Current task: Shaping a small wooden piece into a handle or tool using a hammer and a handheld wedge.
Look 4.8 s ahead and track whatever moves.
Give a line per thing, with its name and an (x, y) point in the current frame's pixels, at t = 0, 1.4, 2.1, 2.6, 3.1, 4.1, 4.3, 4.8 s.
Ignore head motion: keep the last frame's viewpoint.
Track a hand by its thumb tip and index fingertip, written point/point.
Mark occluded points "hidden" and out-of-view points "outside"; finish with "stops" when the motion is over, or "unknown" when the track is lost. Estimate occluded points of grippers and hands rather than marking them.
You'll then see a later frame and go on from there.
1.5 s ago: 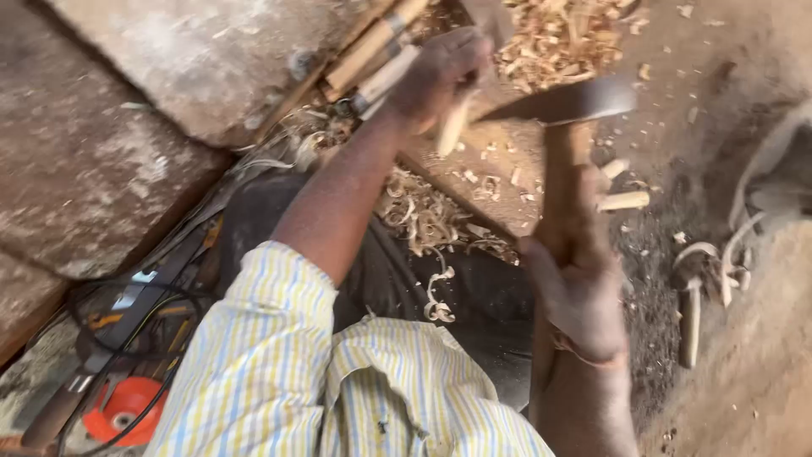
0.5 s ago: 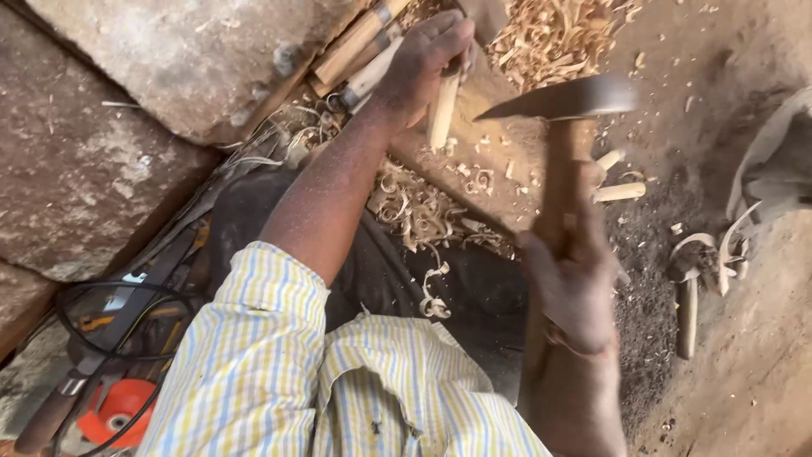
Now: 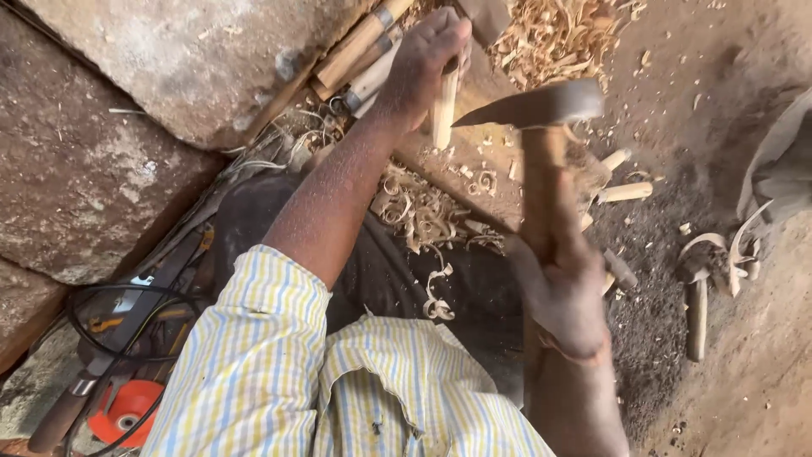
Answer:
adze with wooden handle: (543, 159) (617, 201) (516, 138) (493, 156) (480, 168) (491, 170) (562, 170) (497, 179)
pale wooden handle piece: (444, 109) (438, 125) (438, 126) (440, 115) (443, 107) (439, 113) (442, 117) (435, 107)
left hand: (465, 28)/(459, 50) (419, 85)/(430, 98) (399, 90)/(412, 99) unknown
right hand: (492, 240)/(521, 171) (532, 221)/(582, 151) (507, 223)/(547, 162) (488, 228)/(505, 167) (520, 224)/(579, 165) (500, 240)/(533, 176) (494, 245)/(510, 179) (483, 248)/(512, 180)

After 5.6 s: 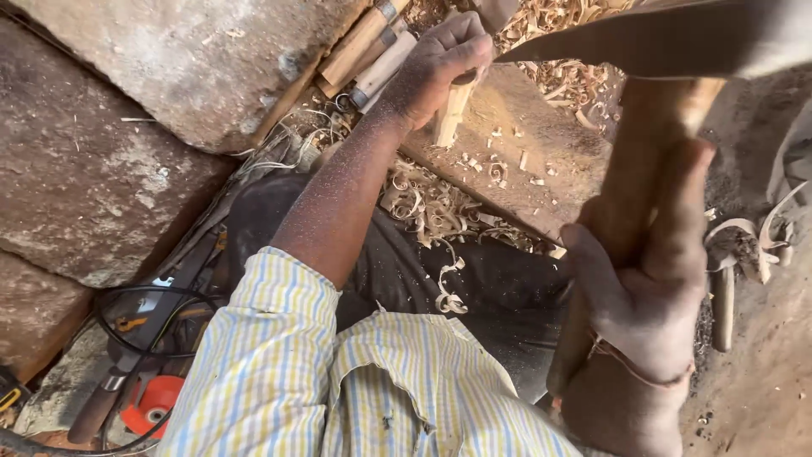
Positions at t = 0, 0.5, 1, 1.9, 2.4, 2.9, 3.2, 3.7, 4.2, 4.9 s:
adze with wooden handle: (650, 146) (606, 153) (633, 161) (584, 149) (569, 158) (518, 164) (569, 155) (553, 209) stops
pale wooden handle piece: (453, 109) (450, 111) (445, 115) (445, 111) (444, 112) (445, 106) (442, 105) (463, 83) (483, 221) hidden
left hand: (483, 47)/(472, 65) (480, 44)/(471, 58) (483, 55)/(467, 78) (478, 46)/(462, 66) (476, 44)/(462, 66) (473, 38)/(460, 58) (471, 33)/(461, 52) (468, 61)/(468, 19) (505, 174)/(526, 177) (396, 258)/(396, 238)
right hand: (574, 235)/(668, 164) (539, 236)/(617, 156) (564, 239)/(658, 163) (534, 236)/(599, 155) (514, 233)/(552, 163) (502, 239)/(522, 170) (521, 238)/(555, 161) (529, 255)/(574, 200) (521, 251)/(568, 195) (527, 252)/(576, 193)

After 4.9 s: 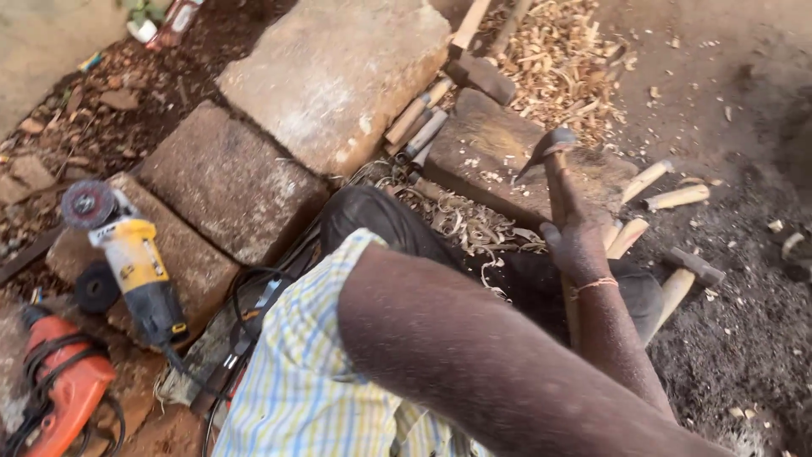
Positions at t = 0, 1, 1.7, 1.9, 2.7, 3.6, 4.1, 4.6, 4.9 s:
adze with wooden handle: (558, 184) (499, 275) (556, 199) (543, 177) (488, 146) (492, 146) (531, 120) (514, 120) (518, 113)
pale wooden handle piece: hidden (415, 240) (446, 151) (458, 120) (463, 144) stops
left hand: (423, 198)/(426, 196) (418, 243)/(409, 221) (364, 128)/(383, 145) (431, 96)/(455, 119) (470, 109)/(475, 128) (468, 99)/(473, 124) (475, 103)/(472, 119) (473, 105)/(473, 119) (468, 102)/(469, 115)
right hand: (547, 230)/(569, 170) (497, 316)/(505, 261) (536, 220)/(551, 181) (533, 227)/(553, 169) (502, 202)/(499, 133) (502, 197)/(497, 128) (520, 179)/(528, 104) (503, 178)/(504, 108) (515, 179)/(520, 106)

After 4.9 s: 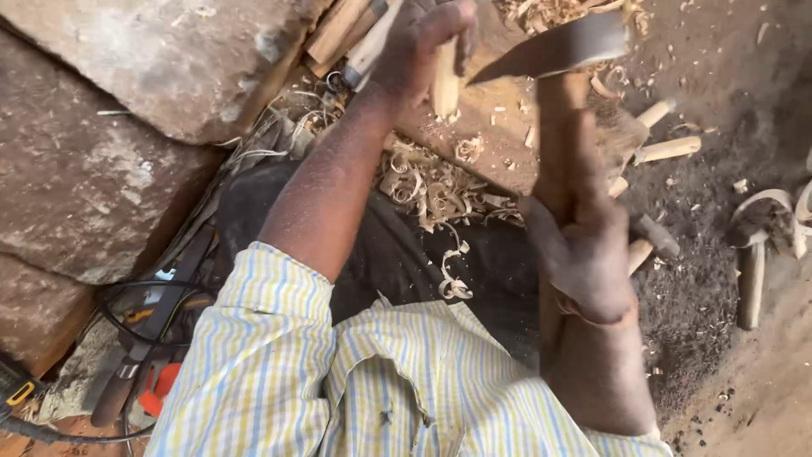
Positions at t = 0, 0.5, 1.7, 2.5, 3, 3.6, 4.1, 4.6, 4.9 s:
adze with wooden handle: (562, 117) (561, 130) (549, 131) (594, 122) (563, 125) (521, 139) (546, 115) (558, 114) (545, 113)
pale wooden handle piece: (445, 79) (450, 84) (449, 78) (448, 78) (452, 77) (458, 76) (455, 68) (462, 70) (465, 64)
left hand: (464, 16)/(461, 38) (468, 12)/(464, 37) (473, 24)/(466, 42) (469, 11)/(462, 30) (475, 10)/(467, 28) (476, 1)/(479, 19) (470, 1)/(480, 2) outside/(473, 9) outside/(471, 10)
right hand: (528, 210)/(577, 127) (525, 217)/(571, 134) (515, 211)/(558, 130) (537, 197)/(593, 120) (513, 208)/(539, 132) (510, 204)/(540, 123) (530, 207)/(575, 118) (525, 207)/(565, 121) (521, 201)/(556, 112)

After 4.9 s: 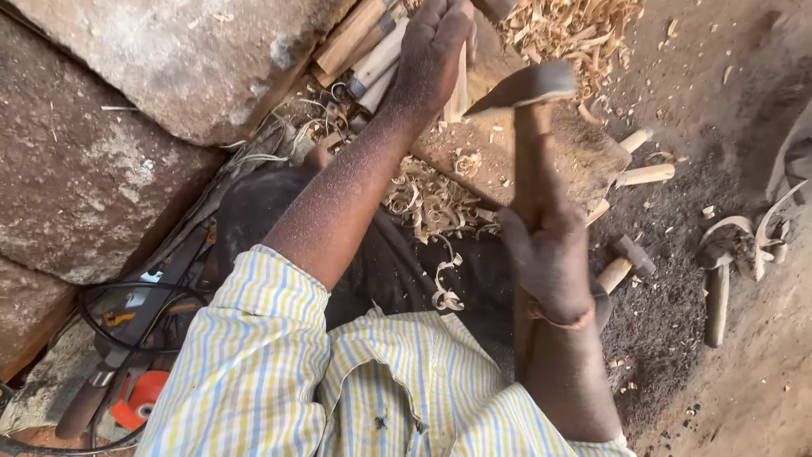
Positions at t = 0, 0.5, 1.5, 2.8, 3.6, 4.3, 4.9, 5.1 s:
adze with wooden handle: (533, 137) (519, 157) (523, 152) (516, 145) (504, 150) (590, 141) (509, 155) (542, 134)
left hand: (463, 20)/(464, 37) (466, 20)/(470, 53) (468, 28)/(472, 40) (466, 22)/(470, 36) (473, 29)/(472, 40) (464, 22)/(464, 59) (466, 35)/(471, 44) (471, 44)/(469, 50)
right hand: (509, 218)/(544, 137) (506, 225)/(534, 153) (503, 224)/(525, 150) (503, 221)/(537, 143) (502, 215)/(527, 145) (542, 225)/(598, 151) (504, 225)/(525, 151) (515, 223)/(551, 141)

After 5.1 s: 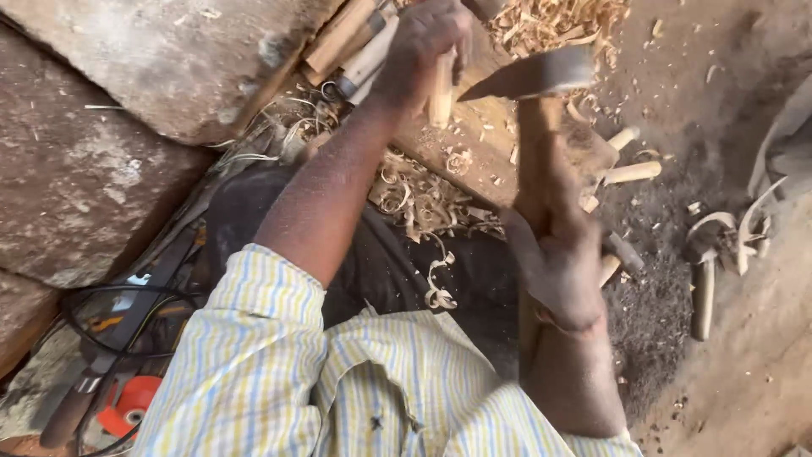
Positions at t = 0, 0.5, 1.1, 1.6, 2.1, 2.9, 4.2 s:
adze with wooden handle: (539, 133) (563, 144) (494, 161) (588, 153) (568, 144) (544, 142) (555, 152)
left hand: (470, 46)/(468, 53) (469, 26)/(472, 41) (482, 39)/(468, 52) (478, 42)/(466, 60) (477, 34)/(467, 52) (477, 27)/(470, 46) (467, 36)/(464, 51)
right hand: (512, 222)/(548, 140) (530, 227)/(571, 157) (497, 227)/(531, 155) (532, 237)/(594, 162) (522, 223)/(564, 146) (512, 223)/(556, 144) (511, 231)/(558, 149)

